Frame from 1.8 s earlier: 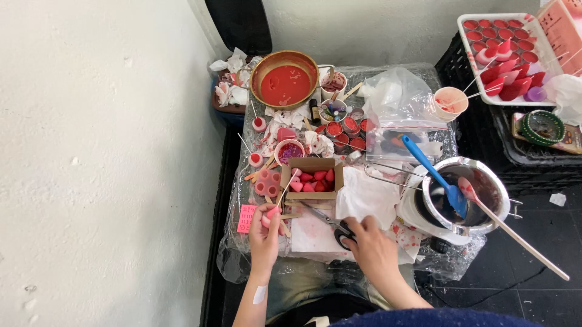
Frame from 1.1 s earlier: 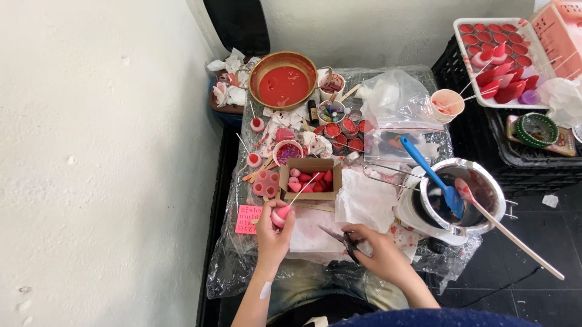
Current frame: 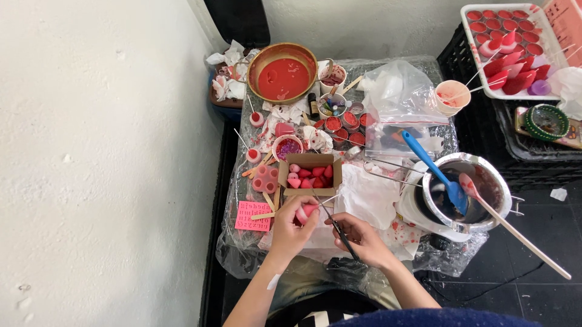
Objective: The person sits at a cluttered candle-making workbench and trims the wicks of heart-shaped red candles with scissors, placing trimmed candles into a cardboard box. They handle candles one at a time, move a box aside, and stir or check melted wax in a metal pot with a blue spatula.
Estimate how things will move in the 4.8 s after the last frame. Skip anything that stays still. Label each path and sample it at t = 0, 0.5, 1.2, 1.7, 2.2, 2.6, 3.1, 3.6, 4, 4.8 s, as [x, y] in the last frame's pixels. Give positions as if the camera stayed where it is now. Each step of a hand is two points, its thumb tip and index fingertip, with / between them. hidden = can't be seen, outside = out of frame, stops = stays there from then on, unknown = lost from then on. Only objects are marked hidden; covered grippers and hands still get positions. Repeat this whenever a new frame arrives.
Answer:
pink cone candle with pale base: [306, 213] [304, 212] [303, 210] [296, 201] [289, 200] [252, 206] [240, 213] stops
red cone candle with pale base: [253, 154] [253, 154] [253, 154] [253, 154] [253, 154] [253, 154] [253, 154] [253, 154] [254, 156] [269, 196]
left hand: [316, 212]/[314, 204] [317, 210]/[315, 205] [317, 208]/[315, 203] [305, 201]/[308, 194] [290, 206]/[292, 185] [259, 210]/[246, 194] [252, 216]/[229, 200] [249, 175]/[236, 158] [260, 161]/[251, 153] [257, 187]/[276, 185]
right hand: [333, 243]/[328, 223] [332, 243]/[326, 224] [329, 242]/[324, 225] [333, 232]/[331, 209] [333, 238]/[337, 210] [339, 241]/[333, 213] [341, 240]/[333, 213] [341, 242]/[332, 215] stops

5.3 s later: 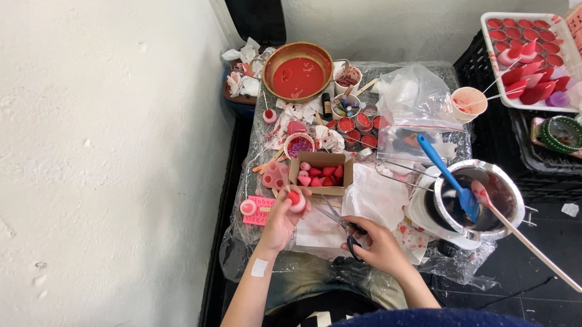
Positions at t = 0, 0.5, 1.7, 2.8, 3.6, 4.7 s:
black-handled scissors: [345, 226] [342, 229] [340, 233] [349, 219] [363, 231] [363, 231]
red cone candle with pale base: [296, 200] [310, 211] [309, 216] [307, 209] [297, 205] [282, 201]
left hand: [289, 199]/[298, 192] [312, 214]/[315, 207] [321, 214]/[321, 210] [303, 204]/[314, 202] [285, 202]/[301, 193] [270, 197]/[288, 188]
right hand: [346, 247]/[344, 217] [337, 249]/[339, 222] [335, 251]/[332, 230] [355, 236]/[351, 211] [314, 231]/[313, 220] [306, 223]/[303, 213]

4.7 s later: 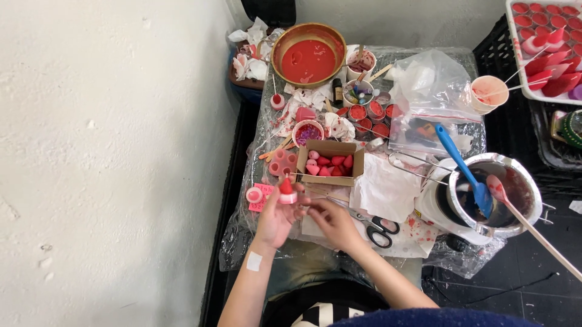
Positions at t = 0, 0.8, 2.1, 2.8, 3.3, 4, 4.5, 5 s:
black-handled scissors: [368, 224] [368, 224] [368, 224] [368, 224] [368, 224] [364, 221] [361, 235] [364, 221]
red cone candle with pale base: [287, 192] [318, 195] [258, 208] [260, 206] stops
dark red cone candle with pale base: [277, 101] [277, 101] [277, 101] [277, 101] [277, 101] [277, 103] [288, 157] [311, 185]
left hand: [274, 187]/[293, 179] [302, 184]/[327, 184] [272, 209]/[253, 203] [277, 208]/[257, 216] [227, 182]/[225, 183] [283, 107]/[276, 103] [278, 151]/[293, 147] [307, 182]/[315, 179]
right hand: [311, 214]/[308, 204] [325, 220]/[320, 218] [422, 193]/[428, 196] [315, 216]/[318, 214] [324, 214]/[325, 210] [377, 239]/[378, 220] [372, 245]/[363, 225] [362, 243]/[362, 213]

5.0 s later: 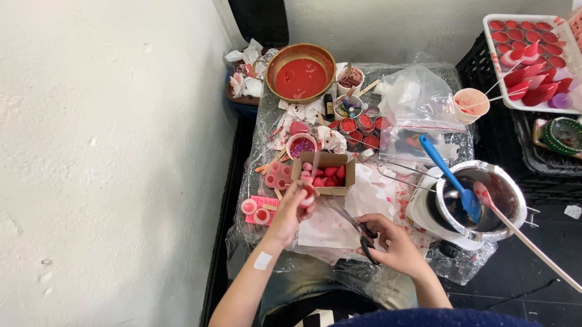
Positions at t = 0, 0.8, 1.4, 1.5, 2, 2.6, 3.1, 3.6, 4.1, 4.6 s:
black-handled scissors: [358, 228] [347, 234] [344, 235] [343, 235] [345, 236] [360, 228] stops
dark red cone candle with pale base: [307, 194] [316, 214] [316, 215] [316, 215] [316, 215] [282, 205] [252, 194] [262, 187] [259, 194] [259, 192]
wooden craft stick: [272, 207] [272, 207] [272, 207] [272, 207] [272, 207] [272, 207] [272, 207] [272, 207] [282, 210] [304, 210]
left hand: [304, 192]/[311, 189] [329, 216]/[327, 207] [329, 214]/[327, 206] [329, 215]/[326, 206] [329, 213]/[326, 208] [291, 215]/[282, 190] [262, 199]/[248, 176] [271, 194]/[263, 169] [269, 198]/[263, 168] [277, 199]/[269, 177]
right hand: [359, 252]/[358, 221] [341, 251]/[342, 224] [339, 253]/[339, 229] [340, 253]/[339, 229] [336, 251]/[340, 229] [365, 245]/[362, 219] [340, 227]/[332, 215] [314, 234]/[313, 226] [296, 215]/[301, 206] [310, 221]/[322, 216]

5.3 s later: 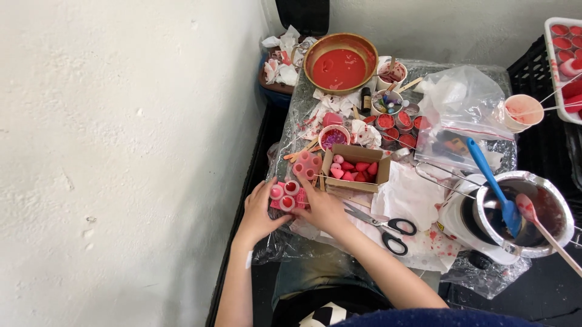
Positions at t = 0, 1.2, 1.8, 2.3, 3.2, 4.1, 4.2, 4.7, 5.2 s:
pink cone candle with pale base: [276, 192] [248, 193] [275, 192] [360, 136] [543, 25] [542, 20] [542, 19] [553, 9] outside
red cone candle with pale base: [287, 203] [261, 188] [289, 187] [401, 130] outside outside stops
dark red cone candle with pale base: [292, 187] [305, 190] [309, 192] [418, 153] outside outside outside outside outside
left hand: [290, 218]/[274, 178] [274, 199]/[267, 183] [294, 202]/[292, 181] [377, 161]/[379, 138] [549, 48]/[542, 40] [542, 42]/[540, 22] [538, 40]/[533, 16] [532, 32]/outside [517, 26]/outside
right hand: [294, 213]/[300, 172] [308, 197]/[302, 192] [311, 205]/[306, 190] [404, 173]/[413, 151] outside outside outside outside outside/[577, 60]

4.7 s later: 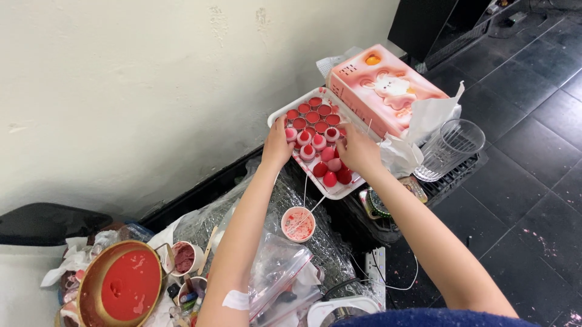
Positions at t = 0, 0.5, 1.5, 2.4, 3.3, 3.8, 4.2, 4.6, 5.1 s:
pink cone candle with pale base: [290, 134] [291, 146] stops
left hand: [294, 142]/[285, 113] [275, 169]/[267, 144] outside outside outside outside outside outside outside
right hand: [338, 141]/[341, 127] [342, 166]/[338, 165] outside outside outside outside outside outside outside

